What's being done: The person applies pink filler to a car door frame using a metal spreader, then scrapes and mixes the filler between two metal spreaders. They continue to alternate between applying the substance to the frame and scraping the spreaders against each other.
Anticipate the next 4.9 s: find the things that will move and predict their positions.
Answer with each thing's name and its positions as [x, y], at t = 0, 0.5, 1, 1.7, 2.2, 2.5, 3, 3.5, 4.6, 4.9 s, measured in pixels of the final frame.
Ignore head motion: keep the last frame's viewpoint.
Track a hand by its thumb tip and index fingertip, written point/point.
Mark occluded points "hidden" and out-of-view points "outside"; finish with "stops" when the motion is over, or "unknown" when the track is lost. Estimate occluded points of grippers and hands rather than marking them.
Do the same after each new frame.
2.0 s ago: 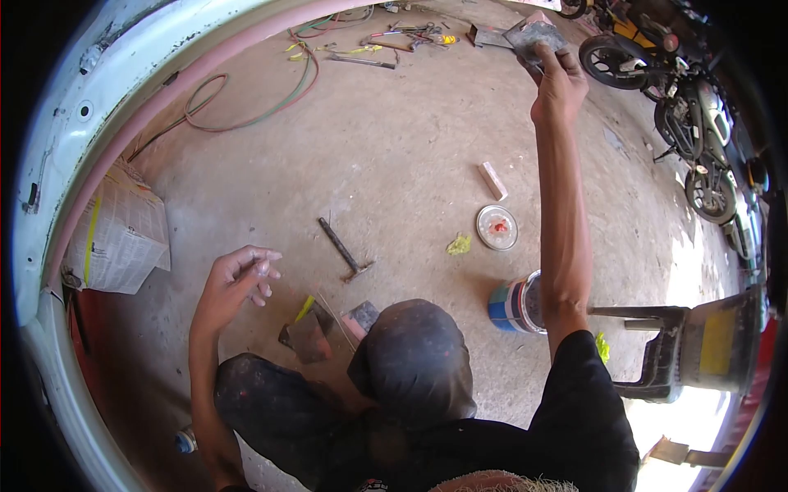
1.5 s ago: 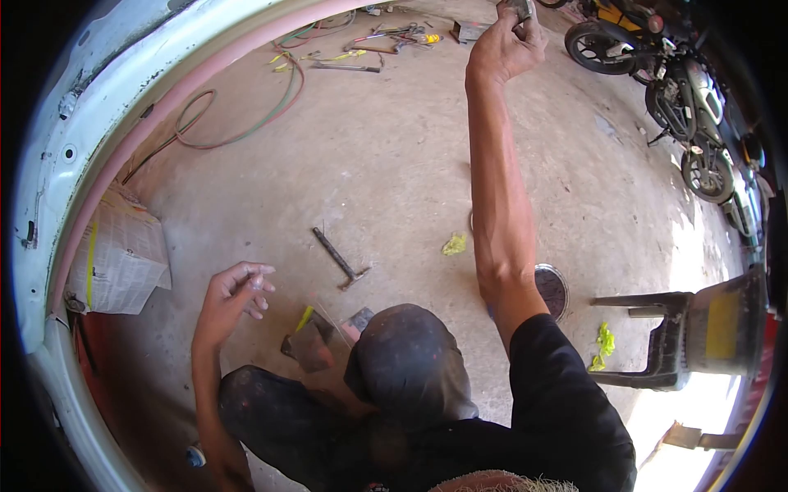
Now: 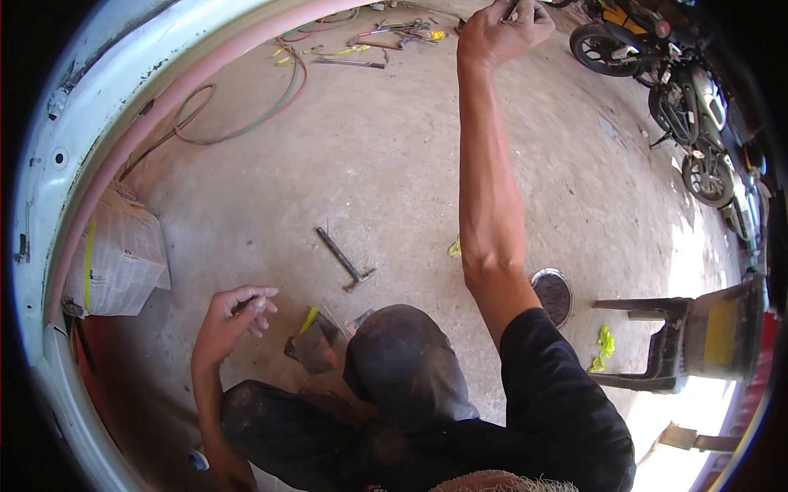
small metal spreader: [513, 10] [502, 8] [518, 39] [547, 8] [537, 5] [516, 1] [560, 19] [556, 8] outside outside
right hand: outside [497, 2]/outside [517, 42]/[511, 40] [540, 10]/[549, 5] [526, 6]/[535, 1] [512, 10]/[519, 0] [562, 19]/[569, 14] [550, 6]/[560, 7] [499, 3]/outside [478, 4]/outside

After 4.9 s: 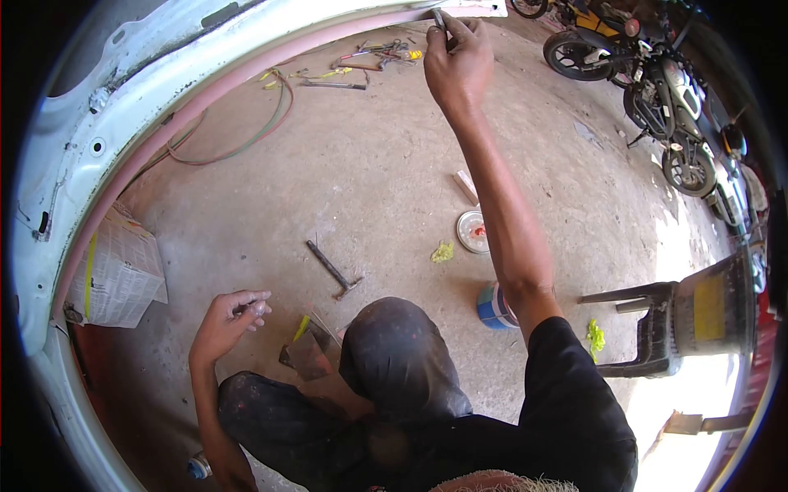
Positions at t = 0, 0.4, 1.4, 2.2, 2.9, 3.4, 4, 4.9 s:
small metal spreader: [440, 21] [414, 26] [499, 32] [374, 101] [269, 221] [258, 236] [205, 237] [239, 275]
left hand: [262, 304]/[268, 296] [261, 306]/[268, 297] [263, 311]/[267, 296] [265, 280]/[271, 264] [268, 243]/[276, 237] [257, 243]/[278, 240] [203, 241]/[226, 234] [249, 288]/[254, 269]
right hand: [433, 29]/[440, 15] [409, 37]/[414, 23] [491, 38]/[496, 33] [380, 111]/[374, 102] [283, 234]/[278, 233] [273, 247]/[270, 248] [278, 258]/[272, 258] [341, 323]/[339, 316]

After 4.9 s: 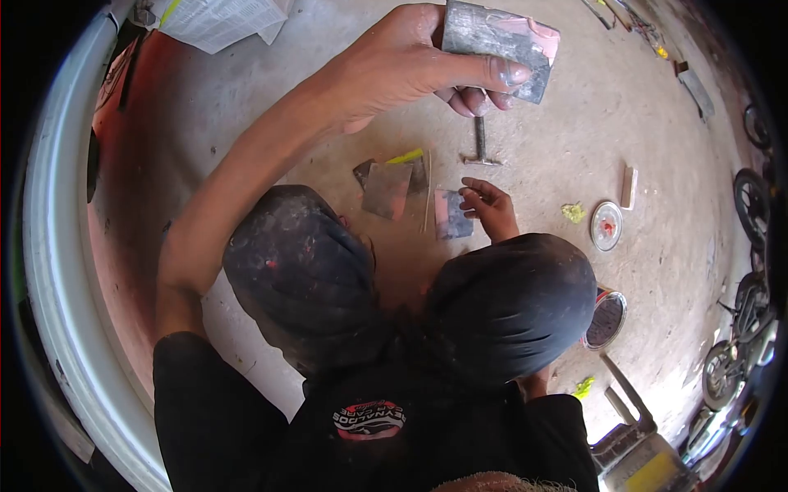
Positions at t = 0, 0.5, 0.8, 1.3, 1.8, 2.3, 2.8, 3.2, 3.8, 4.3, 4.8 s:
small metal spreader: [500, 52] [483, 73] [488, 71] [482, 68] [494, 55] [511, 42] [513, 55] [507, 60] [517, 67] [509, 68] [512, 63]
dark metal spreader with pink edge: [453, 213] [453, 213] [455, 212] [498, 198] [610, 93] [588, 67] [587, 80] [578, 88] [589, 86] stops
left hand: [510, 79]/[520, 65] [502, 97]/[516, 92] [502, 99]/[507, 99] [502, 77]/[505, 88] [501, 53]/[511, 62] [529, 51]/[536, 46] [529, 68]/[535, 73] [539, 81]/[536, 93] [536, 97]/[536, 82] [506, 79]/[525, 64] [498, 76]/[520, 61]
right hand: [465, 190]/[463, 181] [453, 217]/[470, 192] [452, 216]/[473, 191] [519, 192]/[518, 185] [599, 129]/[590, 120] [576, 105]/[570, 97] [572, 115]/[568, 110] [567, 123]/[563, 119] [586, 124]/[575, 122] stops

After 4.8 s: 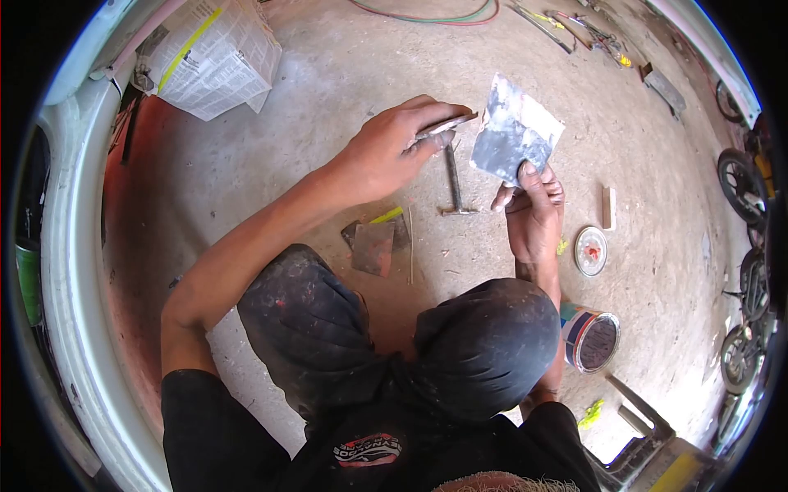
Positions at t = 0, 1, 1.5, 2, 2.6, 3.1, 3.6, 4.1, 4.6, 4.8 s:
small metal spreader: [447, 125] [436, 136] [413, 113] [353, 101] [314, 207] [298, 190] stops
dark metal spreader with pink edge: [516, 132] [541, 141] [531, 148] [525, 150] [519, 160] [506, 163] [504, 165] [507, 168] [568, 152] [648, 143]
large gray metal spreader with pink smears: [373, 247] [373, 247] [373, 247] [373, 247] [373, 247] [373, 247] [378, 258] [377, 257] [378, 129] [420, 50]
left hand: [439, 139]/[459, 119] [435, 155]/[460, 132] [428, 120]/[444, 108] [375, 75]/[383, 96] [322, 205]/[322, 202] [280, 188]/[276, 187] [384, 239]/[376, 218] [382, 246]/[374, 232] [344, 126]/[359, 106] [374, 53]/[393, 35]
right hand: [528, 165]/[518, 165] [546, 168]/[542, 168] [537, 173]/[534, 171] [533, 176]/[531, 174] [528, 185]/[526, 184] [519, 187]/[516, 187] [516, 188]/[514, 188] [516, 189]/[514, 189] [563, 188]/[568, 175] [644, 181]/[645, 176]

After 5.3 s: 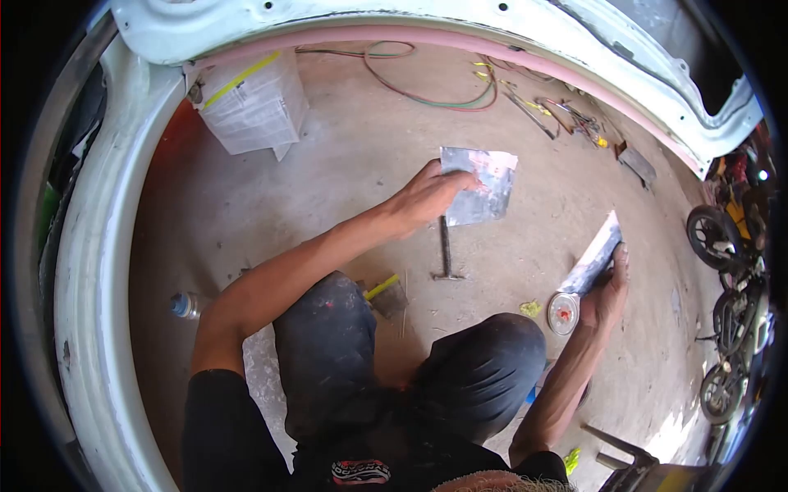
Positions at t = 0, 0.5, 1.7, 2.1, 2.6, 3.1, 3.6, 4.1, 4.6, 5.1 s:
dark metal spreader with pink edge: [593, 256] [570, 221] [481, 67] [350, 50] [238, 67] [232, 85] [417, 205] [400, 257] [423, 250] [422, 250]
large gray metal spreader with pink smears: [477, 186] [436, 183] [445, 214] [421, 217] [376, 245] [389, 235] [287, 172] [344, 167] [349, 169] [338, 173]
left hand: [473, 185]/[483, 185] [457, 185]/[460, 187] [457, 219]/[459, 216] [449, 219]/[442, 211] [450, 222]/[459, 210] [434, 218]/[436, 210] [324, 167]/[335, 161] [364, 182]/[373, 168] [223, 101]/[202, 70] [217, 102]/[202, 66]
right hand: [623, 246]/[613, 237] [588, 224]/[586, 209] [498, 72]/[503, 63] [362, 54]/[371, 47] [247, 67]/[254, 65] [242, 86]/[247, 72] [395, 166]/[393, 190] [384, 200]/[393, 227] [401, 191]/[400, 216] [398, 192]/[391, 213]

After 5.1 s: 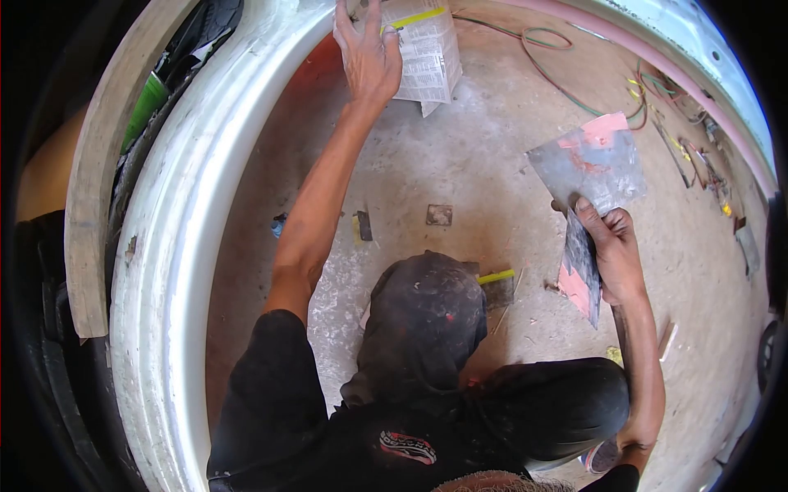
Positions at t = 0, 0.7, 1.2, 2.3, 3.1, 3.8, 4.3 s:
large gray metal spreader with pink smears: [587, 166] [587, 167] [586, 166] [587, 165] [605, 164] [599, 163] [593, 161]
left hand: [387, 33]/outside [382, 31]/outside [378, 28]/outside [370, 17]/[382, 16] [257, 22]/[334, 0] [298, 13]/outside [354, 3]/outside
right hand: [578, 198]/[562, 218] [575, 200]/[561, 216] [575, 203]/[563, 220] [577, 205]/[564, 222] [593, 200]/[586, 222] [581, 201]/[582, 232] [576, 196]/[576, 235]

